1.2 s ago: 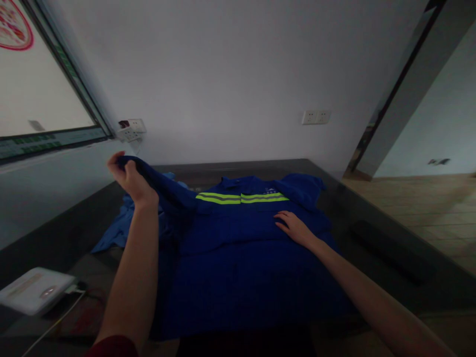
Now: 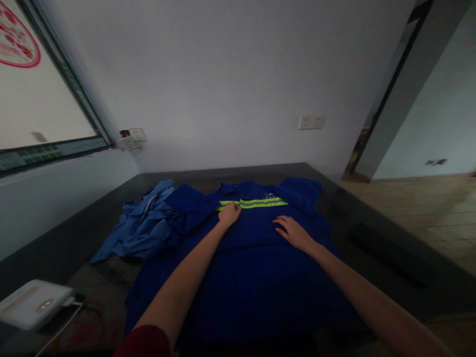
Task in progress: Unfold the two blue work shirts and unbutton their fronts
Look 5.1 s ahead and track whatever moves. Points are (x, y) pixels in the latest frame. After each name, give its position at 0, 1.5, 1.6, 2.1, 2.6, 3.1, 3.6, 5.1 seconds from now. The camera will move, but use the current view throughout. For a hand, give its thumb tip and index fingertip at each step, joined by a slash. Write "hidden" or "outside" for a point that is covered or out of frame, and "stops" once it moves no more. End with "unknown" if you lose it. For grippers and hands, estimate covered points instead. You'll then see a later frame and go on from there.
right hand: (276, 228)/(272, 223) (243, 210)/(245, 211) (244, 209)/(246, 212) (245, 208)/(246, 211) (245, 208)/(246, 212) (246, 210)/(246, 212) (245, 212)/(242, 214) (248, 213)/(244, 210)

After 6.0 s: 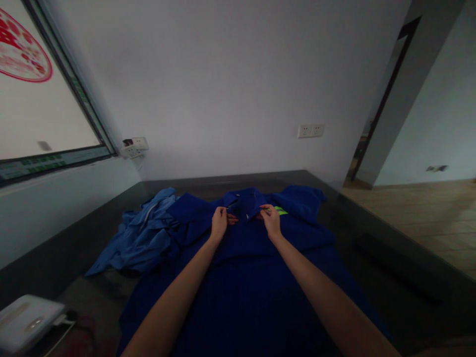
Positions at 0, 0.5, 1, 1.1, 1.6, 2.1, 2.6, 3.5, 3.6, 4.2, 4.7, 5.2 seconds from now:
left hand: (226, 209)/(228, 209) (244, 229)/(241, 229) (241, 224)/(240, 232) (240, 224)/(240, 233) (244, 242)/(242, 246) (243, 230)/(241, 234) (247, 236)/(243, 242) (244, 232)/(242, 235) (245, 232)/(242, 237) (245, 235)/(246, 241) stops
right hand: (261, 210)/(260, 207) (256, 212)/(252, 200) (246, 227)/(246, 229) (248, 230)/(247, 230) (250, 237)/(249, 240) (247, 232)/(246, 235) (246, 231)/(249, 235) (247, 233)/(247, 238) (247, 235)/(247, 239) (250, 236)/(249, 241) (248, 236)/(248, 240) (248, 236)/(240, 233)

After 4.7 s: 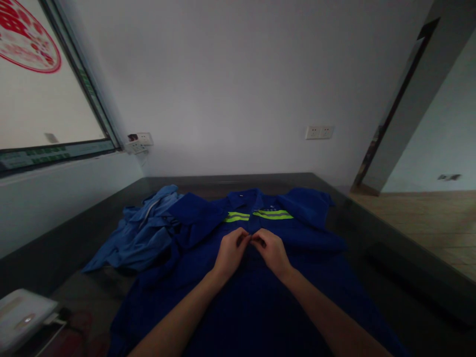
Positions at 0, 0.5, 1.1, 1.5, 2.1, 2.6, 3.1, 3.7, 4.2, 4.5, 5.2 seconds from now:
left hand: (249, 236)/(250, 242) (250, 239)/(252, 244) (247, 236)/(253, 229) (246, 236)/(253, 233) (249, 234)/(250, 238) (250, 234)/(248, 240) (219, 214)/(219, 219) (248, 244)/(244, 238) (247, 244)/(246, 244) (246, 240)/(245, 242) (253, 237)/(248, 238)
right hand: (253, 239)/(252, 244) (253, 239)/(244, 236) (256, 233)/(249, 229) (256, 232)/(248, 227) (252, 237)/(247, 232) (252, 236)/(253, 241) (266, 220)/(269, 224) (276, 217)/(276, 213) (267, 226)/(262, 220) (270, 223)/(269, 212) (251, 233)/(254, 241)

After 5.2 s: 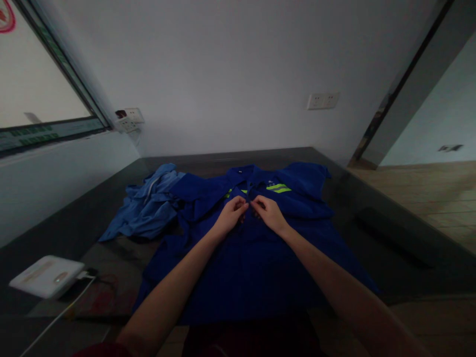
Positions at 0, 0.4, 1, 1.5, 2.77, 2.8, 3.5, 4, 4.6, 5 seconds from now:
left hand: (250, 205)/(246, 207) (249, 208)/(249, 211) (246, 211)/(249, 214) (248, 214)/(247, 214) (248, 215)/(248, 214) (248, 215)/(248, 214) (247, 208)/(244, 212) stops
right hand: (249, 202)/(252, 209) (248, 204)/(251, 212) (246, 210)/(253, 215) (246, 210)/(253, 214) (251, 211)/(250, 208) (251, 211)/(250, 208) (249, 213)/(252, 209) (249, 206)/(258, 203) (251, 212)/(256, 206) (249, 211)/(249, 194)

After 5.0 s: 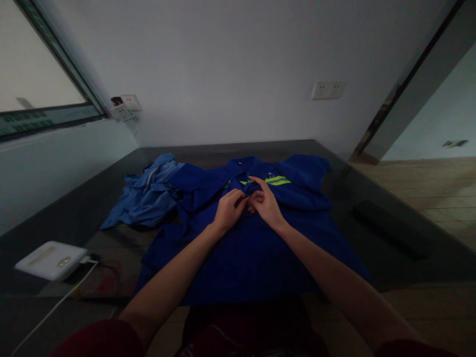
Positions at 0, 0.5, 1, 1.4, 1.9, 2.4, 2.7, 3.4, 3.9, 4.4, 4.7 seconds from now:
left hand: (247, 198)/(245, 204) (248, 195)/(246, 199) (250, 197)/(248, 200) (250, 198)/(248, 201) (248, 199)/(249, 191) (246, 201)/(251, 195) (243, 201)/(250, 195) (256, 205)/(250, 213) (254, 217)/(246, 223) (250, 215)/(246, 215) (251, 220)/(250, 219)
right hand: (249, 201)/(248, 184) (248, 201)/(247, 196) (249, 199)/(250, 199) (249, 199)/(248, 199) (250, 196)/(250, 197) (250, 198)/(249, 199) (252, 198)/(250, 199) (259, 188)/(261, 188) (267, 175)/(269, 176) (260, 197)/(256, 191) (252, 207)/(254, 203)

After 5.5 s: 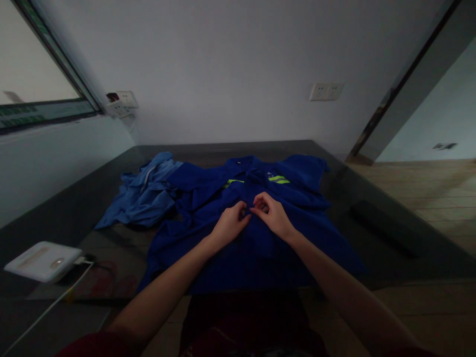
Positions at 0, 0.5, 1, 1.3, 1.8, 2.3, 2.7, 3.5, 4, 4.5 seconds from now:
left hand: (251, 216)/(250, 213) (253, 220)/(252, 219) (254, 219)/(250, 222) (252, 217)/(249, 217) (253, 214)/(247, 216) (252, 216)/(242, 221) (253, 213)/(246, 220) (248, 220)/(246, 223) (247, 211)/(245, 219) (252, 217)/(248, 223)
right hand: (251, 209)/(255, 205) (252, 207)/(254, 206) (251, 211)/(253, 207) (251, 212)/(252, 209) (252, 207)/(255, 207) (254, 209)/(254, 211) (255, 209)/(252, 214) (250, 216)/(239, 213) (252, 215)/(248, 212) (254, 208)/(254, 210)

